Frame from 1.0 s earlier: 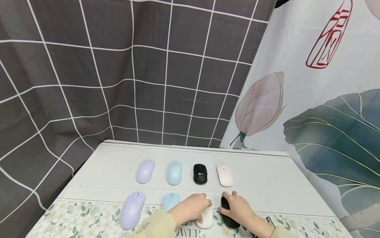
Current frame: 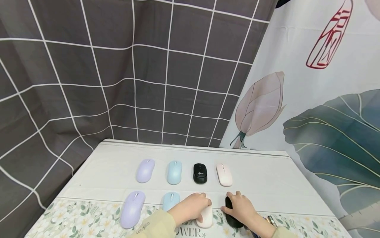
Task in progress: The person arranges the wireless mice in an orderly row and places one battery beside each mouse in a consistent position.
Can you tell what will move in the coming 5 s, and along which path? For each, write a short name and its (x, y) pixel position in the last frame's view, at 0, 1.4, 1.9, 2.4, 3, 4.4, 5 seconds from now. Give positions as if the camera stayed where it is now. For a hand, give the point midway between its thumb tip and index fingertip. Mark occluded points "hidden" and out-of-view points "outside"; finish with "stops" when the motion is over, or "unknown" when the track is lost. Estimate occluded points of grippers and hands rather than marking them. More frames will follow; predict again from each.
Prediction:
left hand: (210, 216) (210, 216) (216, 218) (237, 220) (257, 219) (257, 220) (261, 225)
right hand: (227, 205) (226, 200) (240, 192) (280, 181) (298, 180) (294, 182) (294, 184)

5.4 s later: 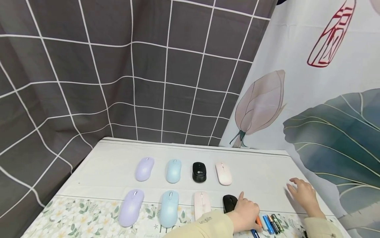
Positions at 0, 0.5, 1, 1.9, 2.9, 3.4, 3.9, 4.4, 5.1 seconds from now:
light blue battery: hidden hidden hidden hidden (218, 226) (187, 223) (156, 214) (135, 201) (116, 191)
right hand: (294, 184) (293, 185) (289, 185) (289, 186) (259, 179) (235, 182) (213, 188) (191, 189) (164, 184)

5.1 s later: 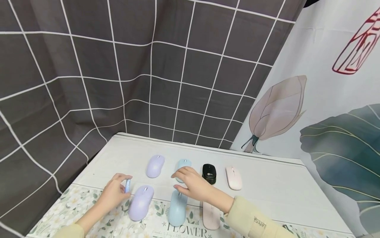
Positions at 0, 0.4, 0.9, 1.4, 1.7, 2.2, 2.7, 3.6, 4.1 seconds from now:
light blue battery: (128, 186) (128, 186) (124, 193) (132, 189) (136, 182) (144, 161) (149, 157) (147, 163) (145, 166)
left hand: (131, 187) (131, 188) (129, 194) (136, 192) (139, 184) (146, 163) stops
right hand: (175, 183) (163, 169) (155, 161) (156, 166) (156, 167) (156, 168) (156, 168) (155, 168) (154, 171)

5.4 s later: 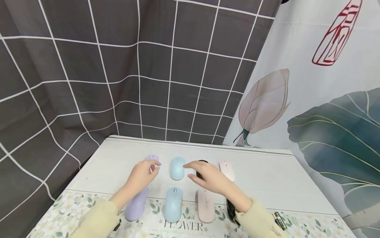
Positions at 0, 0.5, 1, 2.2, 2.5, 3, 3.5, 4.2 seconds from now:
left hand: (161, 168) (176, 183) (195, 186) outside outside outside (278, 230) (265, 223)
right hand: (188, 173) (232, 177) (257, 183) (277, 188) (278, 189) (278, 188) (274, 185) (272, 187)

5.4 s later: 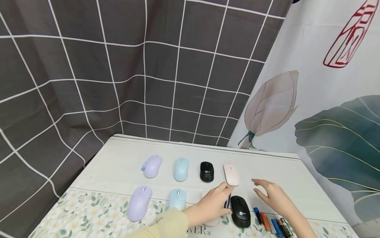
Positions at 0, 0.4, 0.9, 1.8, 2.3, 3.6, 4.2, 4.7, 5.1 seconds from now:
black and blue battery: (227, 201) (216, 194) (196, 189) (162, 184) (157, 189) (164, 182) (172, 168) (175, 165) (174, 165)
left hand: (236, 201) (224, 197) (204, 192) (168, 186) (163, 192) (169, 184) (176, 171) (178, 168) (176, 168)
right hand: (255, 187) (245, 185) (231, 182) (204, 179) (188, 167) (181, 168) stops

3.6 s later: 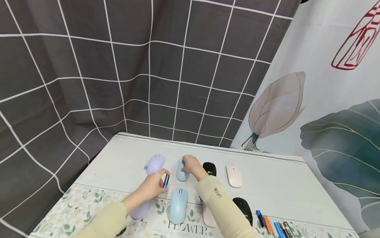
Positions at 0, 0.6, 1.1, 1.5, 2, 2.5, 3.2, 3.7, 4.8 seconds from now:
black and blue battery: (166, 181) (175, 167) (177, 165) (177, 165) (177, 166) (177, 166) (176, 169) stops
left hand: (171, 183) (178, 171) (180, 168) (178, 167) (177, 166) (177, 167) (180, 159) (195, 166) (249, 207)
right hand: (183, 168) (184, 168) (184, 168) (184, 168) (184, 168) (184, 168) (189, 162) (211, 161) (271, 177)

